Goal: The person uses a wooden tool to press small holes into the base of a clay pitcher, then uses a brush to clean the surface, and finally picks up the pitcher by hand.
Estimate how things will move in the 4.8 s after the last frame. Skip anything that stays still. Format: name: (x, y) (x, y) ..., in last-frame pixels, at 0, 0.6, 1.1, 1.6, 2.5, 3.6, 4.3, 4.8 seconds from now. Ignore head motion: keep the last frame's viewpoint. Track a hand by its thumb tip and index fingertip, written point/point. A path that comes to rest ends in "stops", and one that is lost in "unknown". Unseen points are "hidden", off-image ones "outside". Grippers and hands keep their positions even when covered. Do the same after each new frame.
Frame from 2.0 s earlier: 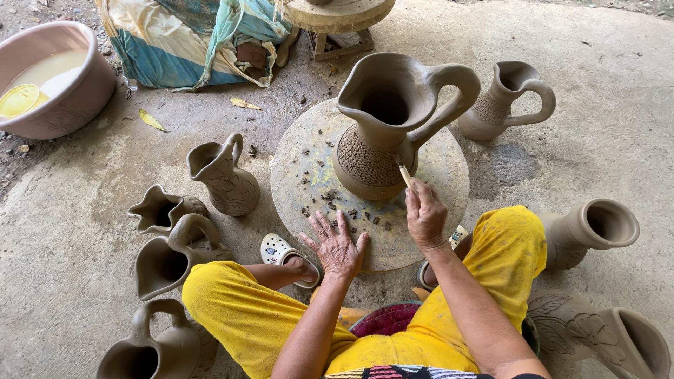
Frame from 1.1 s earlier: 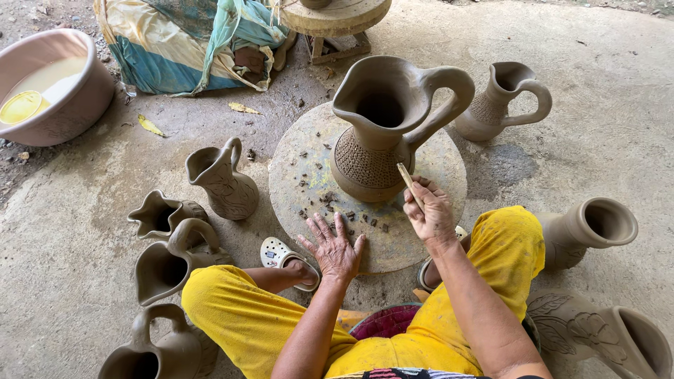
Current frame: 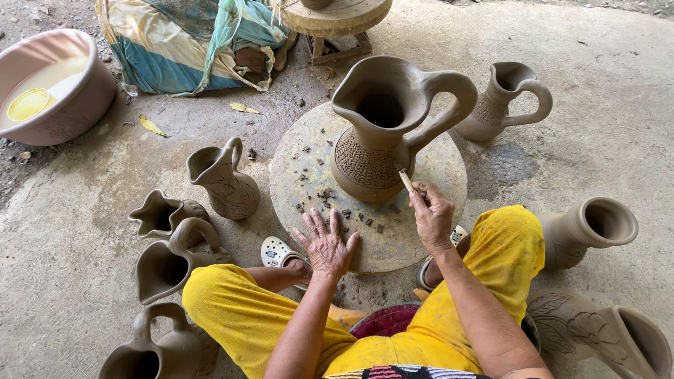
wooden carving tool: (406, 182) (405, 177) (407, 176) (405, 173) (410, 172) (404, 199) stops
right hand: (413, 191)/(411, 185) (411, 189)/(411, 183) (411, 186)/(411, 181) (411, 183)/(410, 179) (420, 181)/(416, 177) (411, 212)/(410, 204) (414, 208)/(412, 204) (416, 203)/(412, 201)

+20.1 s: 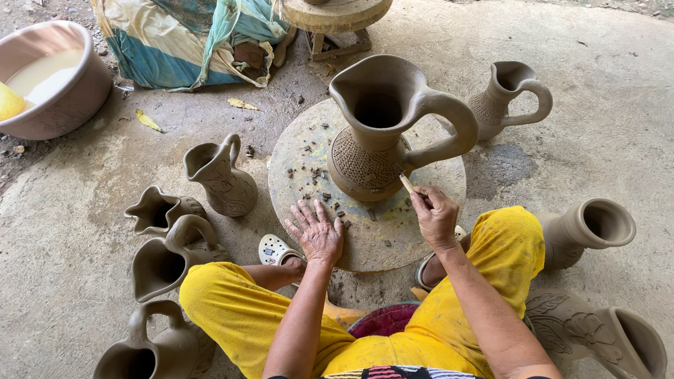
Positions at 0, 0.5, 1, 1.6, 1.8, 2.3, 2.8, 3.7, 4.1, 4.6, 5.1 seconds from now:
right hand: (414, 193)/(414, 190) (414, 192)/(415, 189) (413, 190)/(413, 187) (414, 188)/(415, 186) (421, 185)/(420, 184) (422, 181)/(419, 181) (416, 186)/(416, 184) (419, 183)/(418, 183) (415, 183)/(416, 184) (415, 183)/(416, 182) (424, 178)/(422, 177)

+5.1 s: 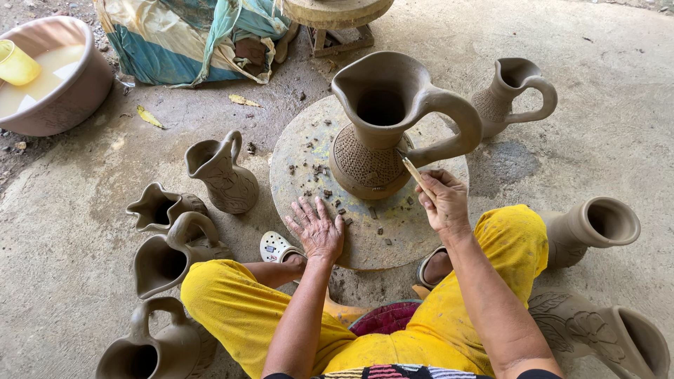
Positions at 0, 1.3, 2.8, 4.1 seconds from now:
wooden carving tool: (414, 173) (406, 188) (403, 179) (413, 185)
right hand: (426, 175)/(424, 175) (416, 194)/(415, 195) (410, 188)/(410, 190) (422, 194)/(421, 192)

